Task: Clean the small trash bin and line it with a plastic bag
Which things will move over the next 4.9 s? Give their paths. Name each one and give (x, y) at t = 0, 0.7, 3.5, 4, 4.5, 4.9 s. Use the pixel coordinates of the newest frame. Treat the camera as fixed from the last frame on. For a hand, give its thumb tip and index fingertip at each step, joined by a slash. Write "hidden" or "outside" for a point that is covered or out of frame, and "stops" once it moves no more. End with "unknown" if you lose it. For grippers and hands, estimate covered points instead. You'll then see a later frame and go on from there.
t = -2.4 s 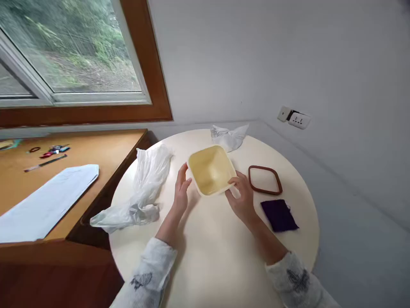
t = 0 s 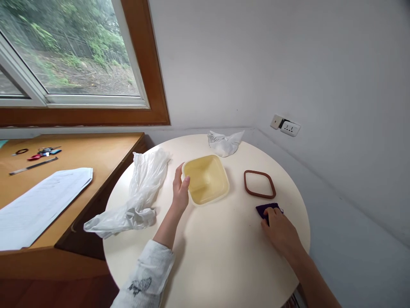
pale yellow small trash bin: (206, 179) (211, 170) (214, 173) stops
purple cloth: (268, 210) (225, 157) hidden (213, 170) (206, 189) (203, 187)
left hand: (188, 175)/(187, 164) (195, 163)/(196, 157) (199, 165)/(204, 158) stops
right hand: (266, 219)/(265, 218) (226, 157)/(226, 155) unknown

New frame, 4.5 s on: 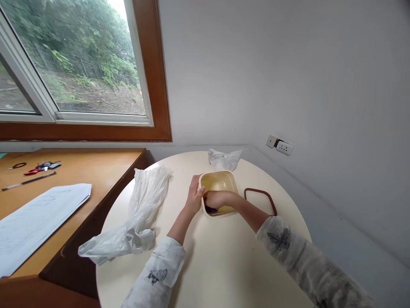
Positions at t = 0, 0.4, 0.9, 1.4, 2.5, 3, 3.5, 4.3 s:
pale yellow small trash bin: (218, 192) (218, 192) (220, 192) (222, 191) (232, 186) (234, 193) (234, 196) (230, 191)
purple cloth: (211, 208) (209, 206) (213, 204) (218, 202) (228, 191) hidden hidden (236, 201)
left hand: (205, 185)/(209, 178) (205, 184)/(209, 178) (206, 185)/(210, 178) (206, 180)/(211, 182) (228, 207)/(217, 173) (228, 212)/(219, 181) (228, 212)/(219, 183) (228, 211)/(215, 179)
right hand: (203, 204)/(204, 204) (211, 209)/(209, 213) unknown

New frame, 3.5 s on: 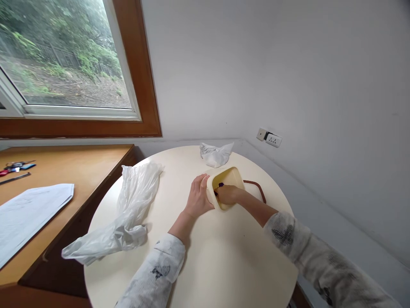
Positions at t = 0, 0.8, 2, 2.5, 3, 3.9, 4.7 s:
pale yellow small trash bin: (225, 187) (221, 184) (218, 182) (219, 184) (220, 183) (211, 177) (209, 176)
purple cloth: hidden (227, 193) (216, 199) (219, 197) (223, 194) (226, 184) (216, 161)
left hand: (220, 203)/(210, 176) (220, 203)/(206, 172) (215, 200)/(197, 173) (216, 200)/(201, 174) (216, 200)/(200, 174) (214, 197)/(192, 170) (211, 194)/(189, 171)

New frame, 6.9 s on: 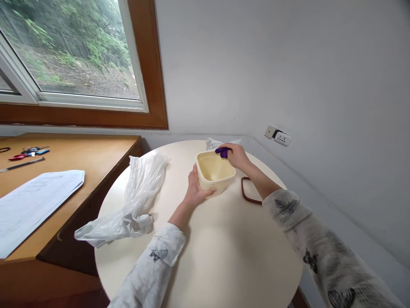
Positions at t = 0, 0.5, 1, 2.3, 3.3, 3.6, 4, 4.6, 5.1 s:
purple cloth: (223, 152) (238, 170) (231, 188) (223, 207) (220, 211) (219, 211) (219, 211) (218, 208) (215, 206)
right hand: (230, 152)/(218, 149) (241, 170)/(234, 166) (238, 185)/(232, 179) (226, 192)/(222, 187) (230, 189)/(222, 183) (226, 195)/(221, 185) (227, 191)/(222, 187) (229, 191)/(227, 185) (233, 187)/(225, 192)

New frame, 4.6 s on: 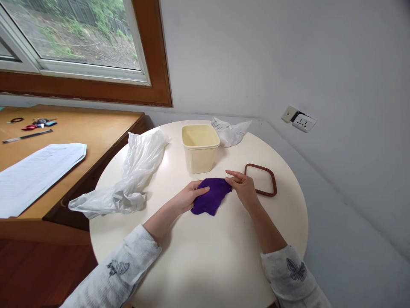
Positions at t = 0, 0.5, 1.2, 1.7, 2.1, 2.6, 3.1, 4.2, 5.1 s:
purple cloth: (211, 195) (207, 193) (212, 191) (211, 191) (210, 194) (206, 193) (212, 188) (263, 159) (241, 173)
left hand: (211, 189)/(217, 185) (207, 187)/(214, 179) (205, 180)/(211, 180) (206, 183)/(209, 179) (208, 184)/(214, 179) (204, 176)/(208, 174) (200, 187)/(203, 191) (204, 181)/(205, 185) (204, 183)/(204, 187)
right hand: (226, 178)/(225, 171) (230, 174)/(221, 179) (225, 178)/(223, 177) (222, 183)/(222, 170) (220, 185)/(221, 168) (215, 186)/(210, 186) (225, 183)/(223, 186) (268, 157)/(267, 151) (241, 170)/(244, 168)

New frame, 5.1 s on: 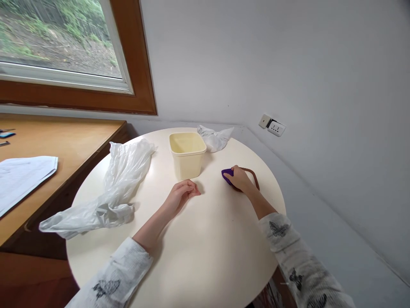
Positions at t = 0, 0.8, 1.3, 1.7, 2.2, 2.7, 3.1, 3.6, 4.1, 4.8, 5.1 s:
purple cloth: (228, 175) (207, 188) (210, 186) (213, 184) (204, 177) (220, 179) (213, 183) (213, 183) (212, 182) (216, 183) (232, 179)
brown square bin rim ring: (245, 180) (217, 188) (212, 190) (213, 189) (217, 198) (210, 188) (207, 200) (198, 189) (196, 174) (200, 173) (201, 172)
left hand: (195, 187)/(195, 191) (208, 192)/(211, 190) (208, 191)/(206, 189) (208, 190)/(206, 191) (206, 191)/(204, 194) (204, 188)/(201, 191) (191, 178)/(198, 188) (183, 176)/(184, 183) (178, 173)/(179, 180) (180, 175)/(181, 181) (181, 175)/(183, 181)
right hand: (228, 173)/(230, 171) (209, 184)/(207, 181) unknown

